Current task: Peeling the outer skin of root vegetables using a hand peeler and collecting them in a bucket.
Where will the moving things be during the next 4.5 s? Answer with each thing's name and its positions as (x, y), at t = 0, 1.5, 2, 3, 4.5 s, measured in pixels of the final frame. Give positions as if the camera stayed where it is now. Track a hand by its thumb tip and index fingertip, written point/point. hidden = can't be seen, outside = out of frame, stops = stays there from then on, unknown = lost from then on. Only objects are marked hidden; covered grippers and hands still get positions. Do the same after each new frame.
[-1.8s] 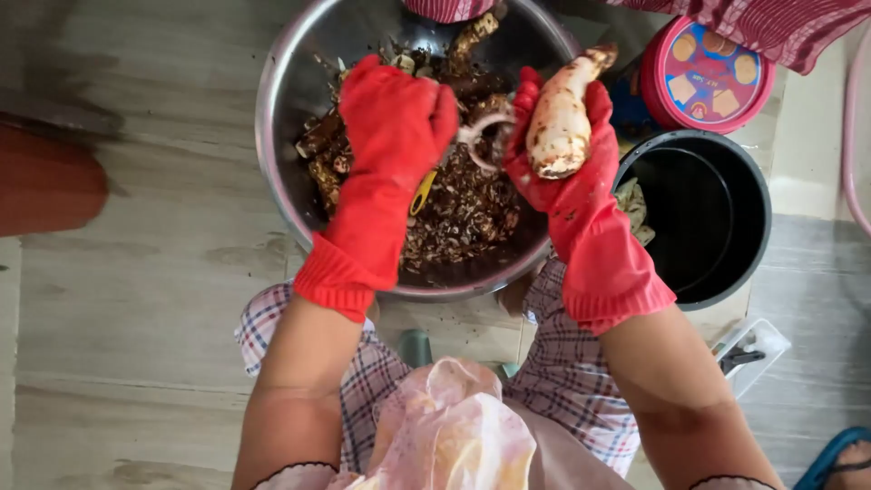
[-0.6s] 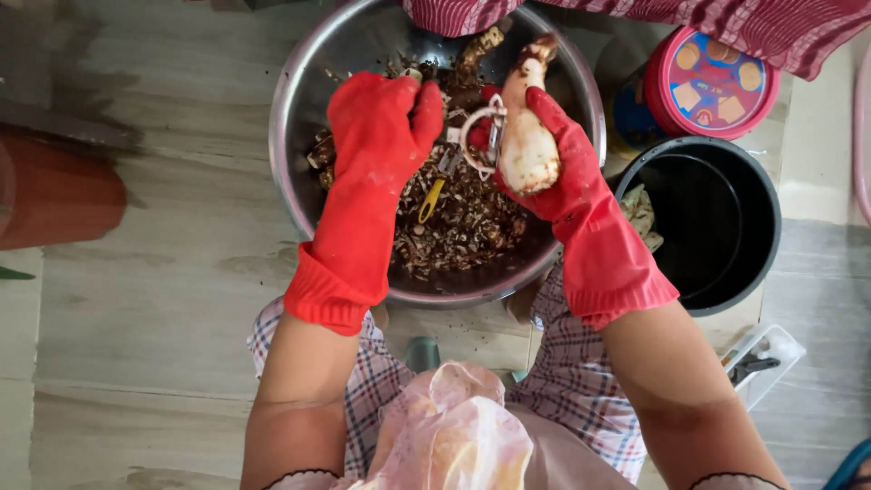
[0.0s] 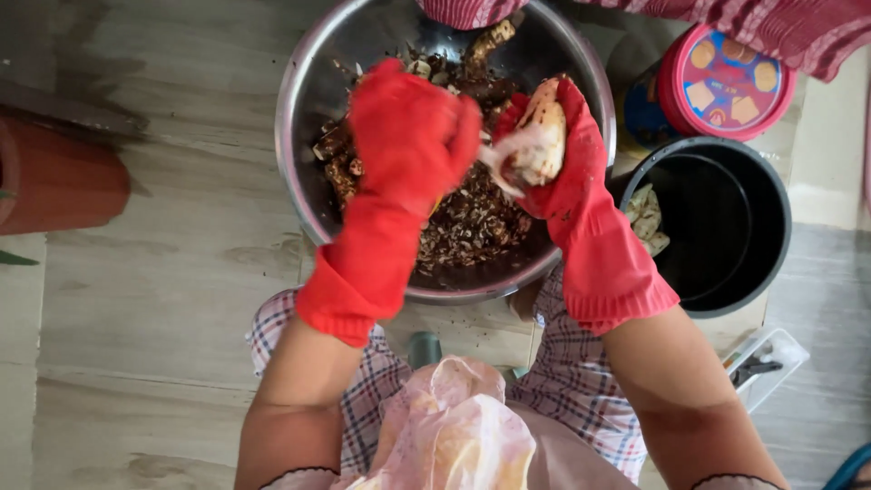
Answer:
partly peeled white root vegetable: (542, 129) (560, 144) (550, 128) (561, 112) (584, 76)
white Y-peeler with black handle: (498, 157) (469, 121) (516, 162) (522, 169) (526, 143)
left hand: (475, 92)/(453, 144) (430, 74)/(403, 109) (492, 92)/(465, 140) (505, 103)/(480, 142) (526, 162)/(497, 168)
right hand: (566, 82)/(508, 132) (602, 100)/(575, 113) (571, 84)/(533, 90) (584, 84)/(515, 72) (615, 42)/(598, 24)

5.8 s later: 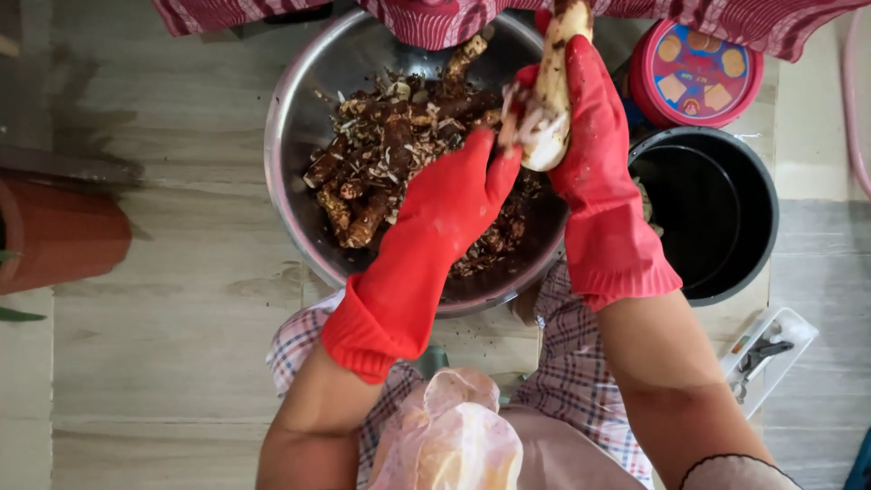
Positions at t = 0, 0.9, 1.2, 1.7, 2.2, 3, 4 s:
partly peeled white root vegetable: (555, 84) (590, 79) (563, 82) (556, 74) (581, 74) (577, 79) (480, 133)
white Y-peeler with black handle: (513, 131) (506, 164) (523, 129) (509, 121) (493, 165) (510, 151) (492, 177)
left hand: (511, 155)/(489, 161) (499, 179)/(475, 199) (517, 149)/(491, 148) (505, 143)/(474, 156) (490, 179)/(461, 201) (499, 174)/(483, 176) (491, 143)/(465, 160)
right hand: (580, 48)/(547, 33) (641, 34)/(586, 16) (588, 39)/(539, 27) (595, 31)/(542, 30) (633, 23)/(565, 37) (623, 28)/(567, 4) (491, 121)/(470, 137)

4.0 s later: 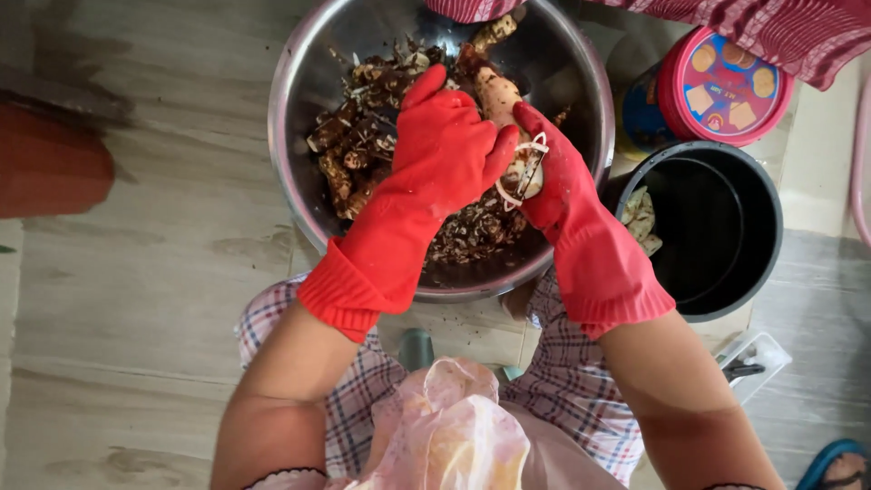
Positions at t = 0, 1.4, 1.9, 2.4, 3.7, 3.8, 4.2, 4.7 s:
partly peeled white root vegetable: (505, 120) (521, 129) (509, 134) (510, 118) (597, 65) (626, 62) (601, 68) (578, 75)
white Y-peeler with black handle: (512, 167) (502, 165) (498, 165) (466, 128) (538, 141) (529, 205) (497, 85) (494, 87)
left hand: (517, 131)/(486, 145) (424, 58)/(441, 102) (492, 115)/(474, 145) (471, 106)/(440, 142) (533, 151)/(509, 160) (524, 187)/(500, 194) (495, 104)/(477, 93) (496, 98)/(481, 103)
right hand: (519, 109)/(493, 122) (538, 109)/(507, 113) (523, 117)/(491, 127) (528, 102)/(484, 113) (634, 51)/(595, 33) (669, 46)/(627, 31) (596, 70)/(572, 28) (545, 96)/(560, 36)

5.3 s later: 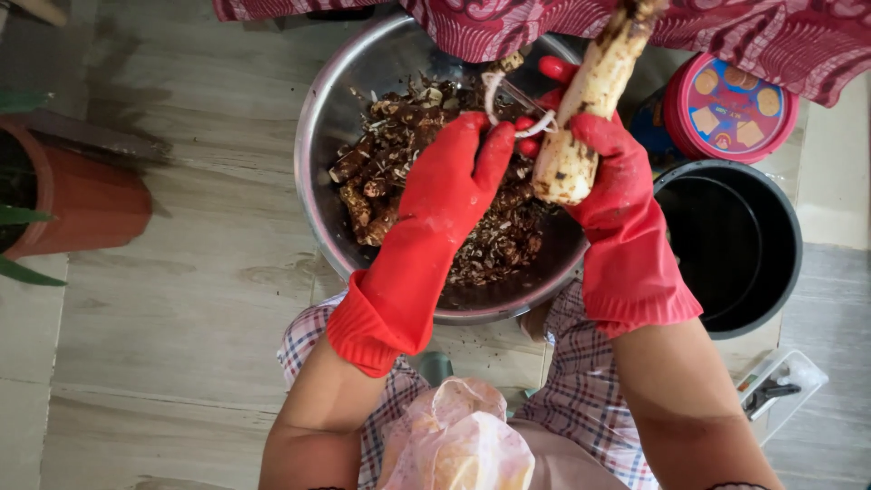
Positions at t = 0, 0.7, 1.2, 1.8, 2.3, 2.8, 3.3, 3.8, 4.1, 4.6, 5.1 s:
partly peeled white root vegetable: (589, 103) (590, 106) (630, 99) (580, 122) (541, 140) (576, 108) (546, 119) (569, 113) (541, 119) (557, 112) (550, 122)
white Y-peeler with black handle: (504, 117) (551, 156) (538, 176) (532, 169) (526, 183) (523, 174) (526, 152) (530, 176) (517, 150) (533, 171) (523, 186)
left hand: (508, 134)/(494, 134) (555, 167)/(528, 174) (547, 189)/(510, 195) (528, 160)/(487, 188) (536, 166)/(486, 183) (526, 205)/(516, 191) (532, 169)/(515, 183) (531, 188)/(511, 207) (521, 165)/(509, 176) (527, 175)/(508, 198) (522, 182)/(511, 218)
right hand: (576, 113)/(562, 71) (628, 78)/(562, 64) (705, 59)/(620, 32) (594, 102)/(554, 93) (554, 122)/(518, 133) (606, 85)/(574, 65) (575, 94)/(550, 64) (589, 83)/(550, 87) (559, 102)/(535, 107) (578, 93)/(548, 100) (575, 96)/(548, 95)

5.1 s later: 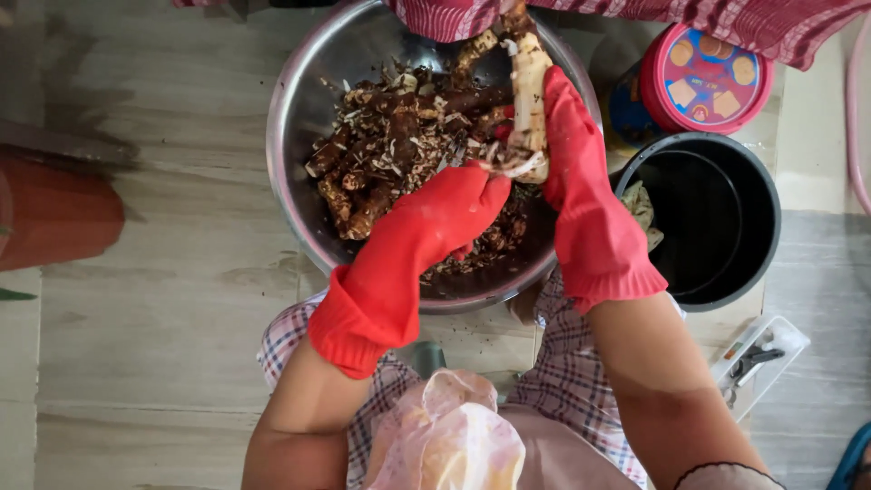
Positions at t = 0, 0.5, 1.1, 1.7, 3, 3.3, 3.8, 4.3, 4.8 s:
partly peeled white root vegetable: (528, 98) (537, 100) (537, 98) (500, 137) (501, 143) (486, 159) (514, 142) (502, 141) (517, 154)
white Y-peeler with black handle: (504, 166) (504, 162) (507, 164) (478, 98) (477, 135) (459, 98) (469, 115) (442, 113) (482, 167)
left hand: (503, 162)/(493, 201) (500, 171)/(490, 199) (510, 171)/(487, 194) (480, 112)/(470, 134) (485, 148)/(471, 148) (468, 118)/(452, 118) (477, 132)/(464, 122) (462, 132)/(431, 91) (480, 214)/(469, 156)
right hand: (551, 69)/(525, 71) (556, 75)/(523, 97) (565, 71)/(525, 64) (510, 101)/(492, 98) (494, 126)/(476, 114) (510, 126)/(472, 114) (542, 118)/(507, 83) (477, 158)/(491, 97) (481, 187)/(493, 121)

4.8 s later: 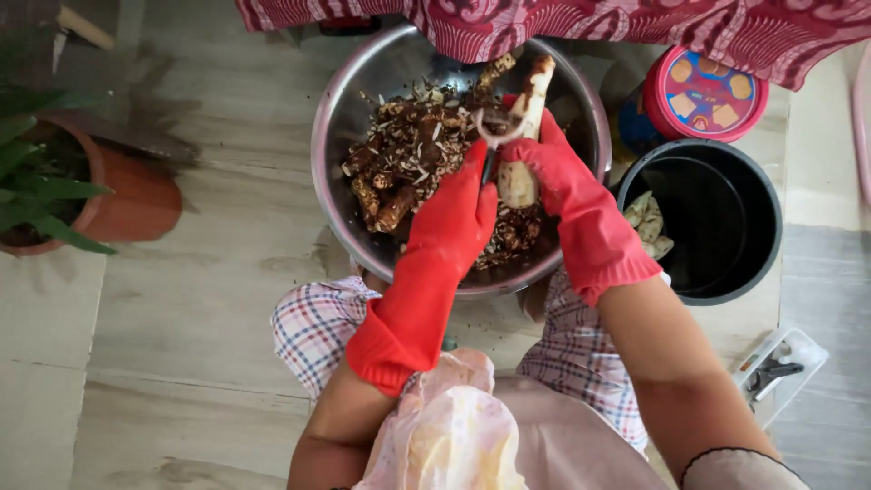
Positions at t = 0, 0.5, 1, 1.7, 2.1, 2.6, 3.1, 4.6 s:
partly peeled white root vegetable: (523, 133) (533, 149) (519, 158) (513, 159) (517, 152) (539, 155) (547, 163) (547, 175)
white Y-peeler with black handle: (493, 144) (511, 120) (493, 135) (490, 133) (486, 120) (504, 148) (522, 166) (514, 144)
left hand: (491, 183)/(482, 137) (514, 156)/(504, 123) (493, 165)/(480, 134) (491, 162)/(484, 138) (484, 153)/(477, 132) (492, 173)/(487, 145) (506, 187)/(505, 160) (506, 167)/(503, 146)
right hand: (491, 159)/(503, 108) (489, 184)/(502, 123) (498, 210)/(511, 147) (503, 213)/(517, 151) (500, 206)/(508, 146) (502, 189)/(523, 106) (508, 187)/(533, 99) (564, 119)/(514, 176)

